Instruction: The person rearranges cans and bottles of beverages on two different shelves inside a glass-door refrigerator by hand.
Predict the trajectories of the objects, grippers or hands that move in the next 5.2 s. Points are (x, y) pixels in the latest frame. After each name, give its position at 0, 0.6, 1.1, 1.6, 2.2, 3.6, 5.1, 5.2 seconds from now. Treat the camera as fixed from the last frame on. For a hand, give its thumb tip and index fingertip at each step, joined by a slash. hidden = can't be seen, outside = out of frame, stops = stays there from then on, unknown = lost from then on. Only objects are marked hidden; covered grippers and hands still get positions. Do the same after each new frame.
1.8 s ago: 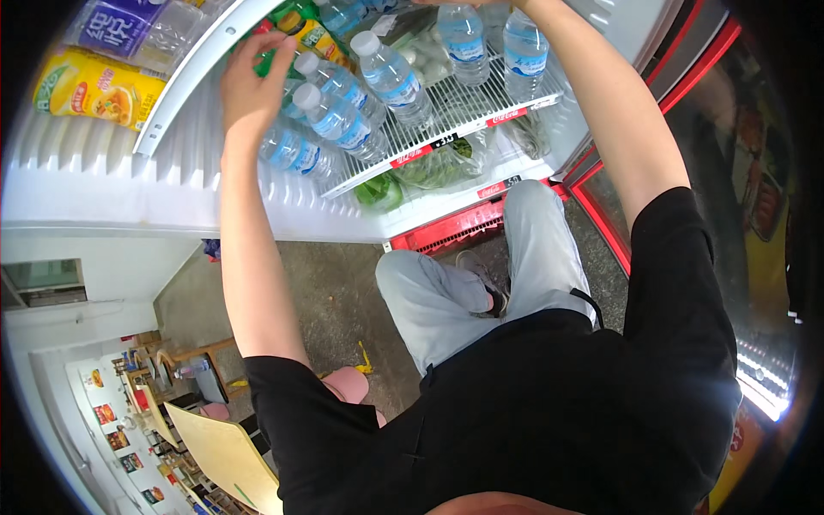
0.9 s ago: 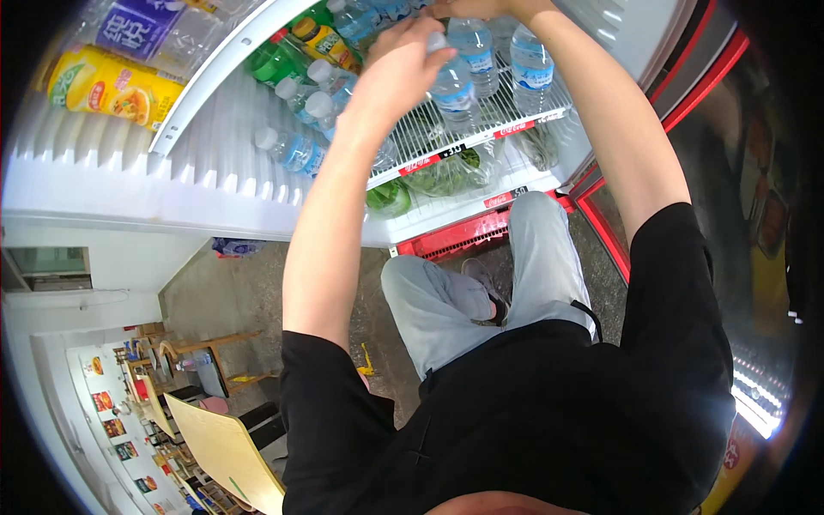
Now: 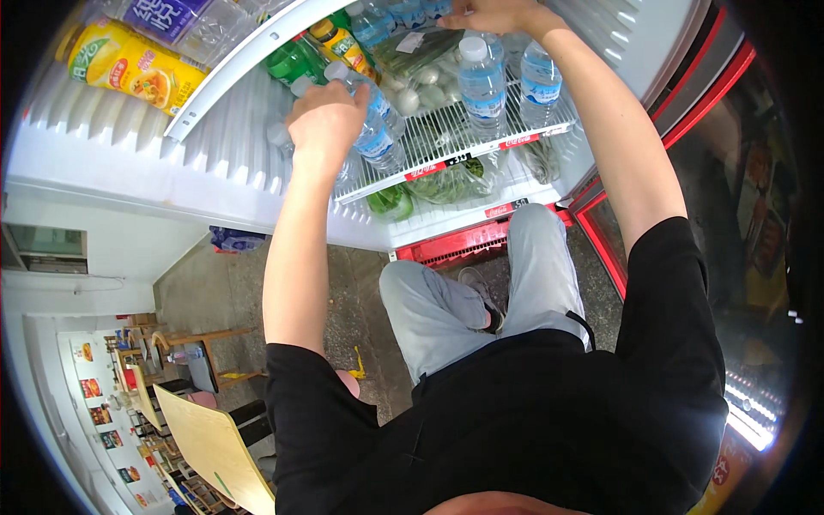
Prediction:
small water bottle with blue label: (368, 133) (439, 116) (442, 102) stops
small water bottle with blue label: (375, 100) (375, 100) (370, 108) (400, 105) stops
small water bottle with blue label: (306, 90) (306, 90) (306, 90) (306, 90) (320, 125) (329, 144) (338, 146) (341, 143)
left hand: (363, 90)/(335, 98) (449, 62)/(421, 68) (357, 59)/(339, 58) (400, 59)/(381, 56) (335, 79)/(325, 74) (339, 88)/(328, 94) (341, 98)/(322, 105) (344, 99)/(325, 105)
right hand: (447, 23)/(472, 22) (444, 25)/(467, 22) (443, 23)/(466, 23) (445, 25)/(466, 22) (450, 22)/(472, 23) (462, 19)/(478, 18) (467, 18)/(475, 19) (469, 17)/(475, 15)

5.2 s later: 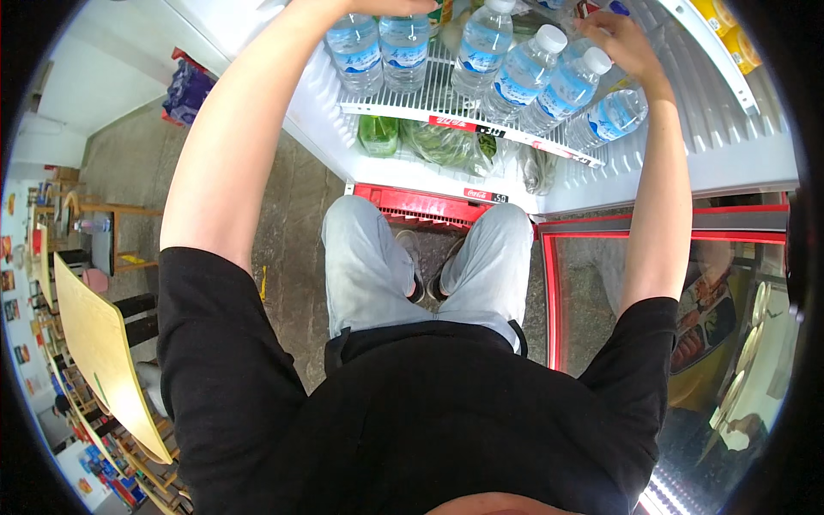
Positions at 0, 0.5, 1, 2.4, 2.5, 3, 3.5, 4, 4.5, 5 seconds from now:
left hand: (428, 9)/(398, 2) (422, 13)/(393, 9) (424, 11)/(405, 13) (452, 3)/(412, 17) outside/(409, 9) outside (372, 12)/(364, 7) stops

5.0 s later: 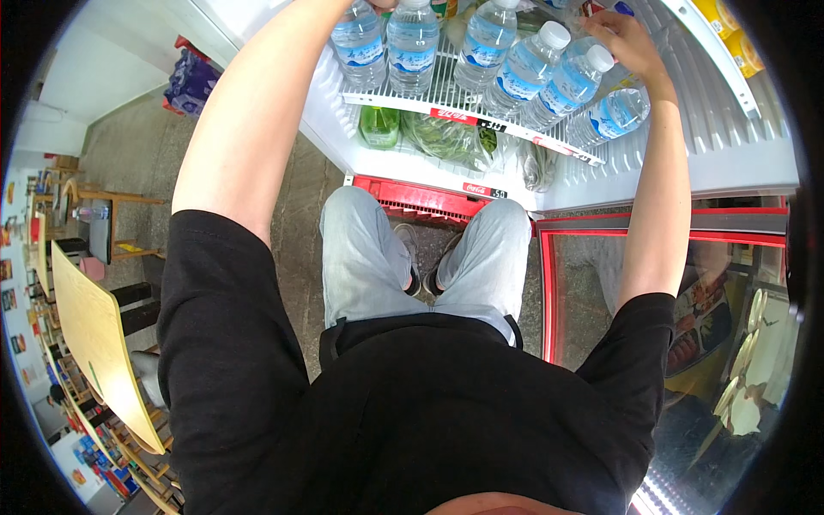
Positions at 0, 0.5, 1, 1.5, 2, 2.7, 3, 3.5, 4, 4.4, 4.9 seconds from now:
small water bottle with blue label: (412, 48) (412, 48) (412, 48) (412, 48) (412, 48) (407, 42) (412, 37) (398, 27) (398, 26) (408, 40) (411, 51)
left hand: (377, 9)/(372, 4) (373, 9)/(370, 6) outside/(399, 4) outside (462, 3)/(412, 4) (437, 10)/(411, 0) (443, 6)/outside outside outside outside (437, 1)/(411, 5)

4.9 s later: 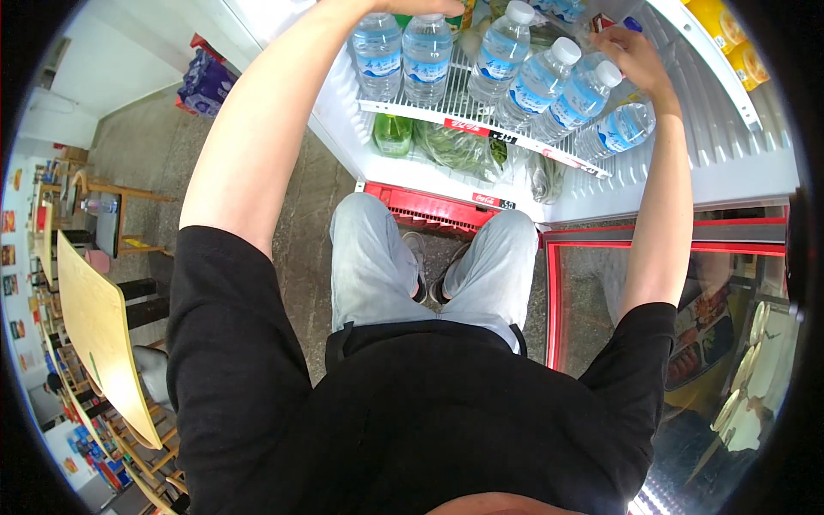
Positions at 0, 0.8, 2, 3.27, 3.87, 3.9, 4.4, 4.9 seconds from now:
small water bottle with blue label: (501, 54) (501, 54) (495, 55) (485, 66) (485, 66) (486, 66) (487, 68) (493, 68)
left hand: (453, 9)/(427, 12) outside (530, 42)/(509, 24) (513, 48)/(505, 42) (536, 35)/(503, 32) stops
right hand: (596, 39)/(600, 44) (588, 36)/(593, 45) (590, 36)/(593, 37) (593, 32)/(599, 43) (602, 23)/(610, 37) (606, 23)/(613, 36) (653, 68)/(655, 77) unknown

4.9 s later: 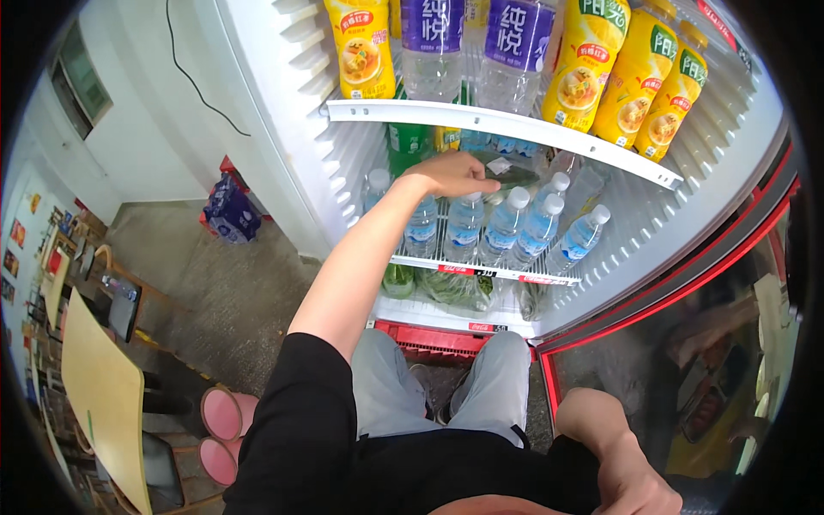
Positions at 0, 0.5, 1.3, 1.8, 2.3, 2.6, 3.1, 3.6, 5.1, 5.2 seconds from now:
left hand: (493, 191)/(469, 191) (486, 192)/(463, 193) (485, 194)/(464, 193) (490, 192)/(469, 193) (489, 190)/(469, 191) (485, 188)/(469, 189) (490, 206)/(471, 201) (485, 209)/(467, 201) stops

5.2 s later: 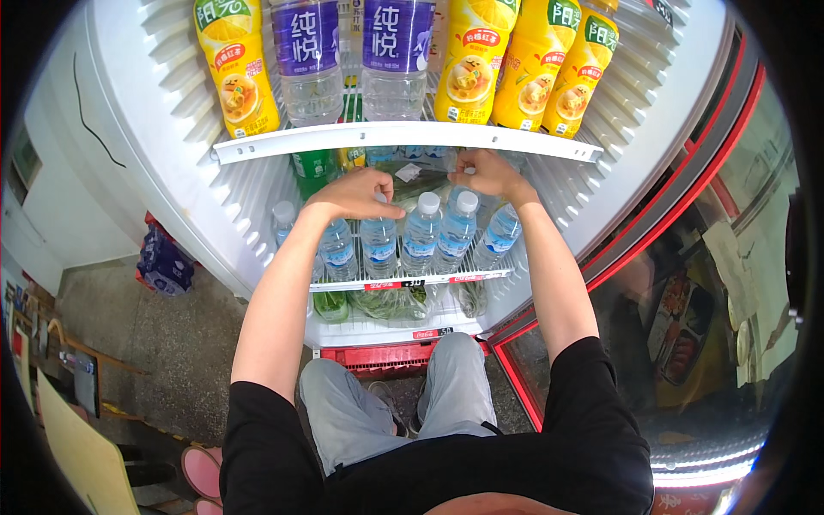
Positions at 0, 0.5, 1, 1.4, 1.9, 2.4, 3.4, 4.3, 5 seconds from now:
left hand: (400, 218)/(380, 206) (400, 218)/(381, 206) (399, 216)/(380, 205) (400, 217)/(380, 206) (399, 216)/(381, 205) (404, 216)/(381, 206) (393, 210)/(389, 207) (398, 221)/(394, 215) (393, 219)/(395, 214)

